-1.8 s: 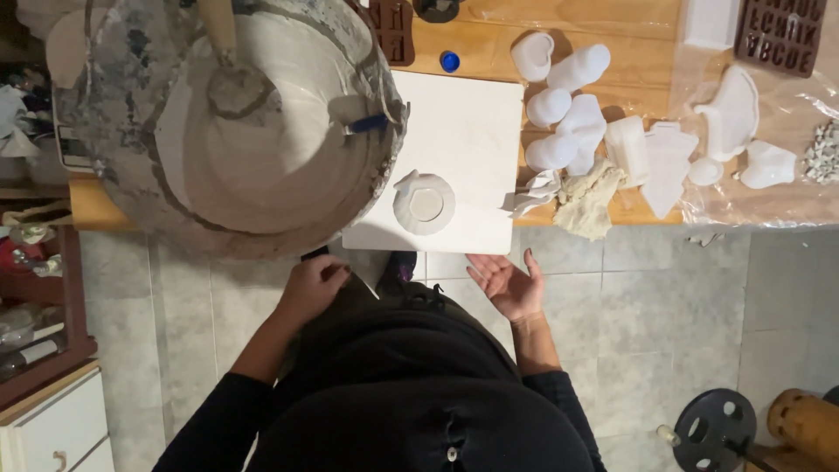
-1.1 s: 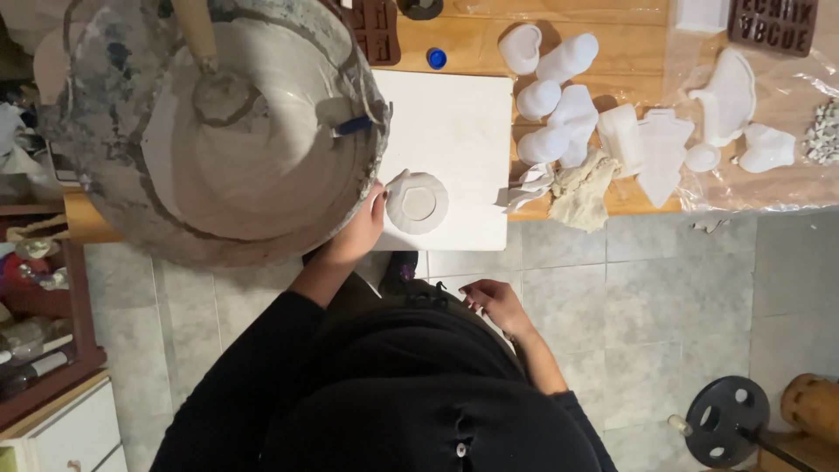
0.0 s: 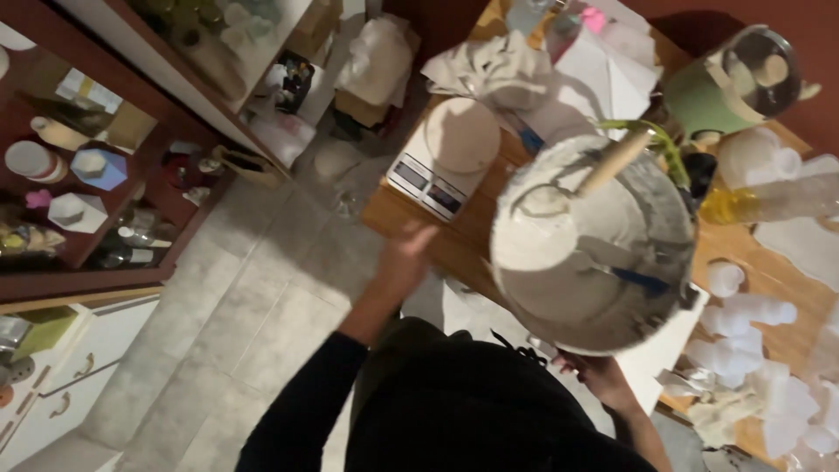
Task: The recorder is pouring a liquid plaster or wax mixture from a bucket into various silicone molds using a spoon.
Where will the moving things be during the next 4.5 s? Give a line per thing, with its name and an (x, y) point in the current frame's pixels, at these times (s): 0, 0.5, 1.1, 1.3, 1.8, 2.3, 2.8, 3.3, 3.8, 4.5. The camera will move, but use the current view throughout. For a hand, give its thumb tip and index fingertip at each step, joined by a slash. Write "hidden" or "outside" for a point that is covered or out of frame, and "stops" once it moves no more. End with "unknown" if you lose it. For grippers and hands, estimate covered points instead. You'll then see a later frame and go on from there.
white square board: (655, 351) (655, 351) (655, 351) (667, 307) (670, 318) (710, 341) (672, 326) (634, 310) stops
thin wooden skewer: hidden hidden hidden hidden hidden hidden hidden hidden outside (671, 380)
crumpled white paper: (686, 383) (700, 379) (714, 374) (750, 398) (733, 373) stops
left hand: (428, 256)/(431, 228) (457, 236)/(461, 224) (528, 330)/(517, 325) (518, 326)/(509, 323) (523, 313)/(525, 308) (525, 324)/(527, 317) (532, 329)/(534, 324) (522, 326)/(524, 319) (540, 353)/(524, 349) (603, 310)/(617, 305)
right hand: (569, 354)/(558, 354) (664, 405)/(654, 398) (726, 391)/(723, 400) (773, 414)/(765, 419) (687, 422)/(678, 418) (668, 388)/(686, 373) (615, 370)/(609, 357) outside/(626, 454) outside (661, 373)/(660, 366)

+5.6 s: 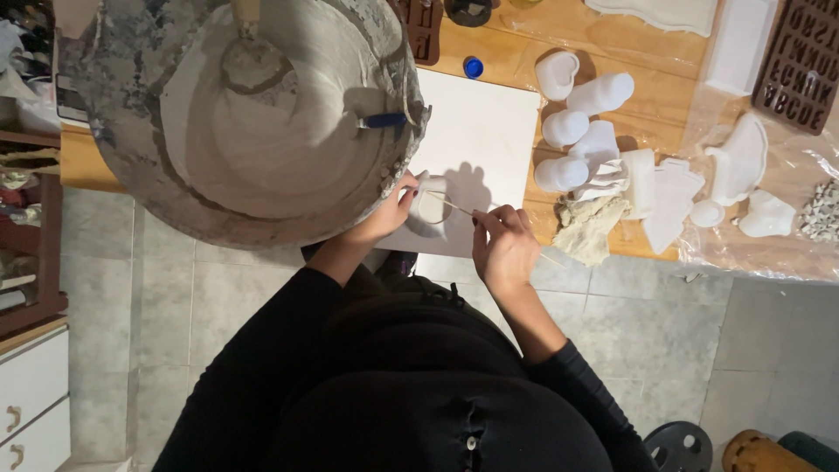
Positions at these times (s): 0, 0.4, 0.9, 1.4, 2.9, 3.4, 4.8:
round plaster-filled silicone mold: (429, 205) (431, 206) (431, 205) (432, 205) (447, 196) stops
thin wooden skewer: (488, 223) (489, 223) (493, 227) (507, 236) (569, 266) stops
left hand: (414, 190)/(414, 185) (422, 195)/(413, 191) (422, 194)/(418, 188) (421, 194)/(417, 185) (439, 179)/(428, 173) (441, 176)/(429, 172) (440, 169)/(429, 167)
right hand: (480, 222)/(476, 216) (479, 218)/(475, 212) (478, 218)/(475, 212) (498, 232)/(497, 228) (552, 261)/(539, 266) stops

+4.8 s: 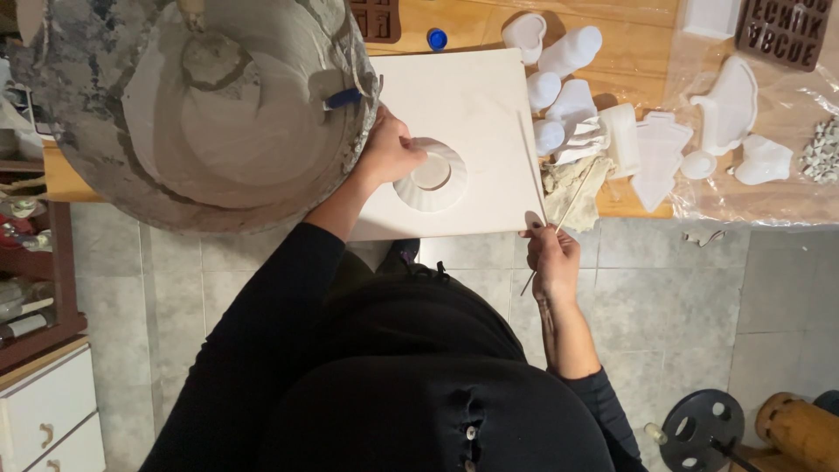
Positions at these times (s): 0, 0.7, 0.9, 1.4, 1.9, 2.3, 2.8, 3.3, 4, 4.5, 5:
white square board: (443, 143) (444, 144) (442, 146) (425, 155) (424, 148) stops
round plaster-filled silicone mold: (430, 173) (431, 173) (428, 176) (411, 192) stops
thin wooden skewer: (557, 229) (558, 229) (551, 235) (505, 253) (468, 245) (431, 236) (421, 231) (420, 230) (430, 232) stops
left hand: (416, 151)/(404, 150) (415, 150)/(404, 148) (410, 156)/(399, 155) (395, 184)/(388, 179) (394, 185)/(384, 181) (396, 188)/(385, 183) stops
right hand: (540, 228)/(527, 234) (540, 228)/(528, 233) (531, 233)/(520, 239) (492, 248)/(482, 256) (475, 252)/(470, 246) (430, 241)/(429, 229) (417, 221)/(416, 210) (416, 221)/(416, 210) (428, 235)/(427, 225) stops

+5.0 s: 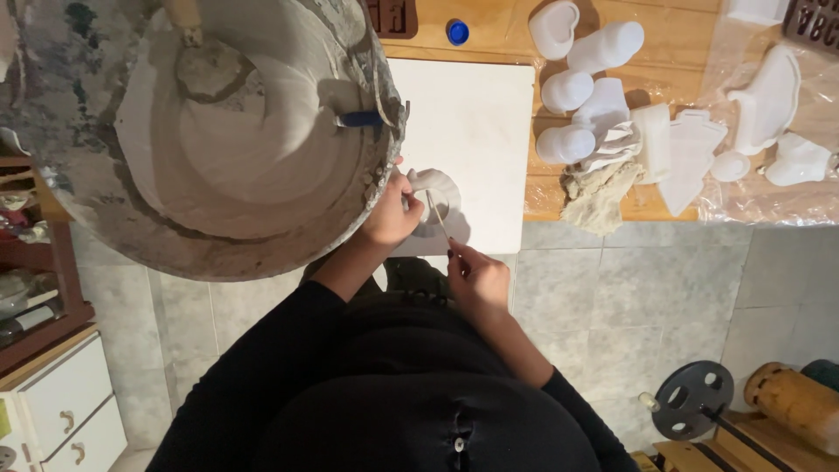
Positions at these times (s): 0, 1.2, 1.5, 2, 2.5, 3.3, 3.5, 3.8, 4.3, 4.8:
thin wooden skewer: (455, 253) (449, 249) (448, 249) (448, 248) (447, 249) (450, 259) (448, 260) (449, 260) (454, 258) (484, 228)
right hand: (451, 254)/(450, 240) (442, 238)/(440, 225) (441, 237)/(440, 224) (446, 238)/(443, 226) (443, 239)/(441, 226) (441, 238)/(438, 227) (435, 240)/(436, 228) (435, 238)/(436, 226) (440, 242)/(441, 229) (469, 224)/(462, 216)

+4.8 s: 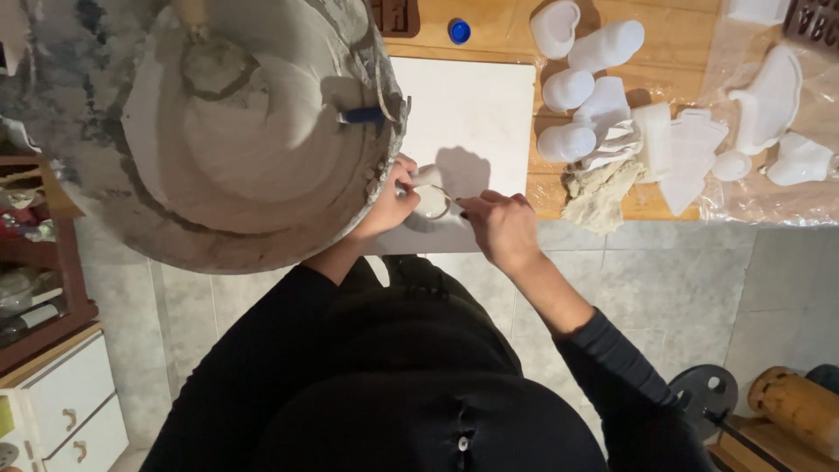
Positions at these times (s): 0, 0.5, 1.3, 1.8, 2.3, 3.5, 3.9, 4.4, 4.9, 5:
thin wooden skewer: (485, 216) (494, 225) (494, 202) (494, 203) (479, 231) (488, 246) (498, 245) (522, 201) (521, 165) (434, 97)
left hand: (415, 192)/(407, 184) (419, 177)/(412, 168) (418, 175)/(409, 170) (417, 176)/(408, 172) (417, 164)/(409, 160) (410, 195)/(402, 192) (391, 226)/(386, 221) (353, 259)/(347, 244) (342, 251)/(343, 237) (348, 245)/(346, 234)
right hand: (470, 212)/(462, 204) (484, 222)/(471, 213) (465, 205)/(453, 200) (464, 208)/(450, 202) (460, 227)/(452, 219) (479, 246)/(474, 238) (499, 249)/(494, 240) (522, 204)/(521, 195) (519, 166)/(515, 157) (457, 121)/(448, 113)

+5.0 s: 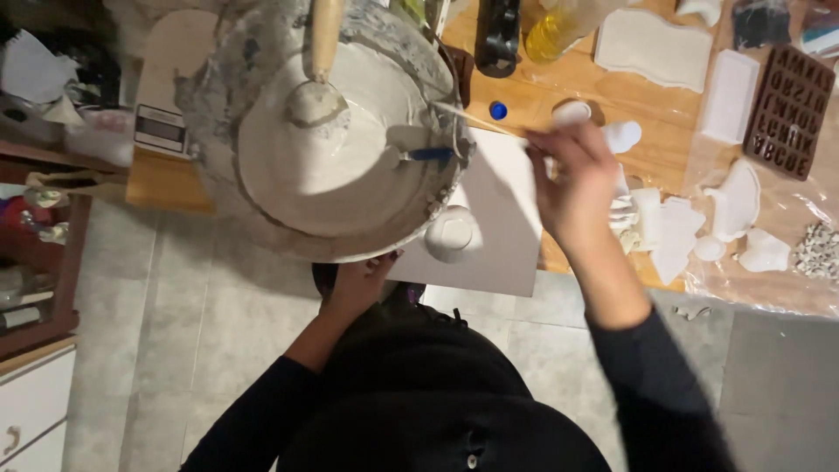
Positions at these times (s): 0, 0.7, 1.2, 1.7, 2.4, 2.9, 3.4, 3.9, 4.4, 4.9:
thin wooden skewer: (511, 131) (407, 83) stops
left hand: (392, 257)/(391, 248) (350, 267)/(354, 266) (350, 260)/(375, 268) (347, 261)/(376, 268) (339, 262)/(366, 266) (425, 281)/(436, 254) (429, 281)/(442, 253) (428, 287)/(441, 256) (417, 278)/(429, 254) (421, 269)/(433, 237)
right hand: (527, 149)/(524, 142) (595, 166)/(584, 152) (568, 303)/(526, 296) (577, 302)/(535, 292) (564, 305)/(528, 299) (463, 285)/(477, 257) (460, 283)/(474, 253) (455, 287)/(465, 258) (435, 276)/(448, 249) (431, 271)/(448, 247)

